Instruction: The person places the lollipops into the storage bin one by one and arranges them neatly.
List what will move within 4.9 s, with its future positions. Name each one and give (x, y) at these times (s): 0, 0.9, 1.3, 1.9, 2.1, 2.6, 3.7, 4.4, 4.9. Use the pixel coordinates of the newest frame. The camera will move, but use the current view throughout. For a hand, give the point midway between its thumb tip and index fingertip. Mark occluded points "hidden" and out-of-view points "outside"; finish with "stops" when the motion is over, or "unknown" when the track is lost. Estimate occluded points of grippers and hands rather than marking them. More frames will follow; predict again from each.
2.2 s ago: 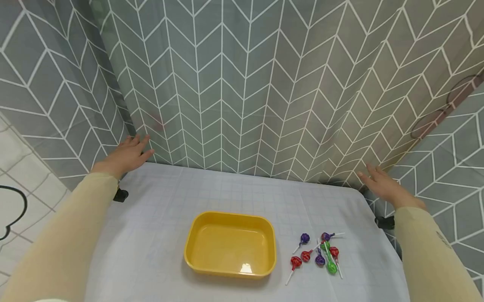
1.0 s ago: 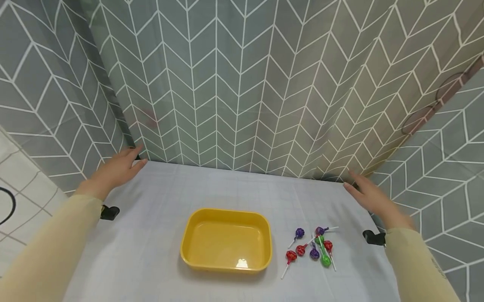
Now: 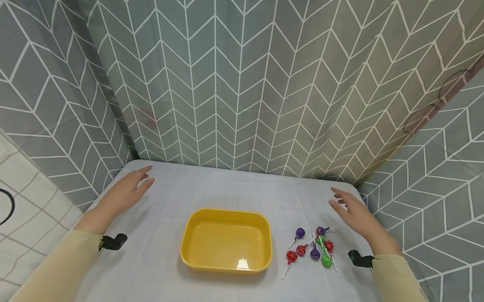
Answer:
purple lollipop: (299, 235) (299, 235) (299, 235) (299, 235) (299, 234) (299, 233) (296, 227) (282, 219) (265, 218)
left hand: (147, 173) (170, 199) (179, 212) (189, 222) stops
right hand: (333, 197) (309, 219) (303, 226) (298, 232) (297, 234) (296, 235) (294, 227) (280, 218) (262, 216)

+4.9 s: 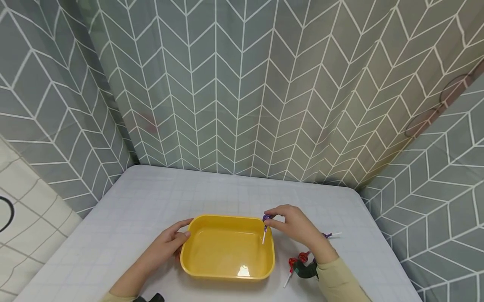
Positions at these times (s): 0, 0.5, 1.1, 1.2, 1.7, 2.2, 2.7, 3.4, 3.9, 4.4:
purple lollipop: (266, 223) (251, 222) (232, 223) (230, 223) (218, 225) (211, 230) (204, 236) (198, 241) stops
right hand: (263, 221) (247, 223) (228, 225) (225, 226) (213, 228) (206, 233) (201, 237) (196, 241) (194, 243) (192, 243)

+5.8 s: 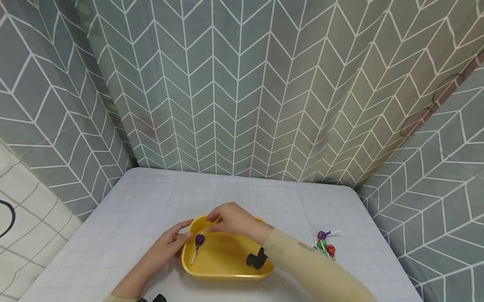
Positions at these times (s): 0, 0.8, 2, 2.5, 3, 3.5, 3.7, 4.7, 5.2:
right hand: (204, 229) (230, 215) (287, 210) (307, 211) (318, 217) (323, 231) (323, 235) stops

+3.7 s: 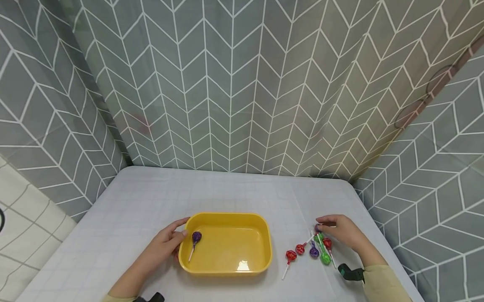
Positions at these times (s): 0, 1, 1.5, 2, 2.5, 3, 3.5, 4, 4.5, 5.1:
purple lollipop: (318, 228) (320, 227) (321, 226) (326, 219) (312, 212) (295, 210) (277, 211) (259, 214) (242, 215) (226, 216)
right hand: (317, 228) (318, 230) (318, 230) (322, 223) (311, 212) (293, 209) (275, 211) (257, 214) (240, 213) (223, 215)

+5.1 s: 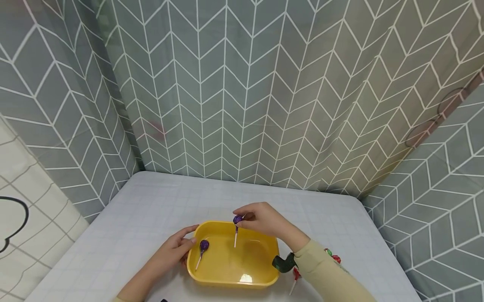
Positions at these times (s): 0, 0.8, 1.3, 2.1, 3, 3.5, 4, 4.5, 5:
purple lollipop: (237, 223) (222, 230) (216, 234) (213, 238) stops
right hand: (234, 223) (219, 232) (213, 236) (210, 241) (208, 244) (208, 243) (212, 236) (226, 224) (249, 216)

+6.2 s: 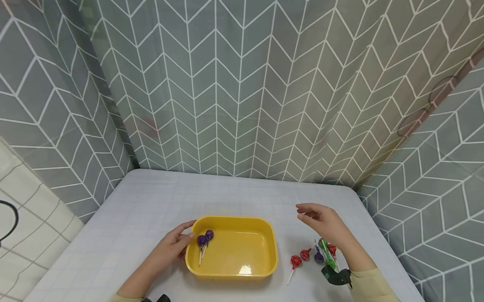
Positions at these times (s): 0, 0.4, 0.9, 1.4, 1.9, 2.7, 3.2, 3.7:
right hand: (296, 214) (306, 225) (314, 243) (318, 254) (319, 259) stops

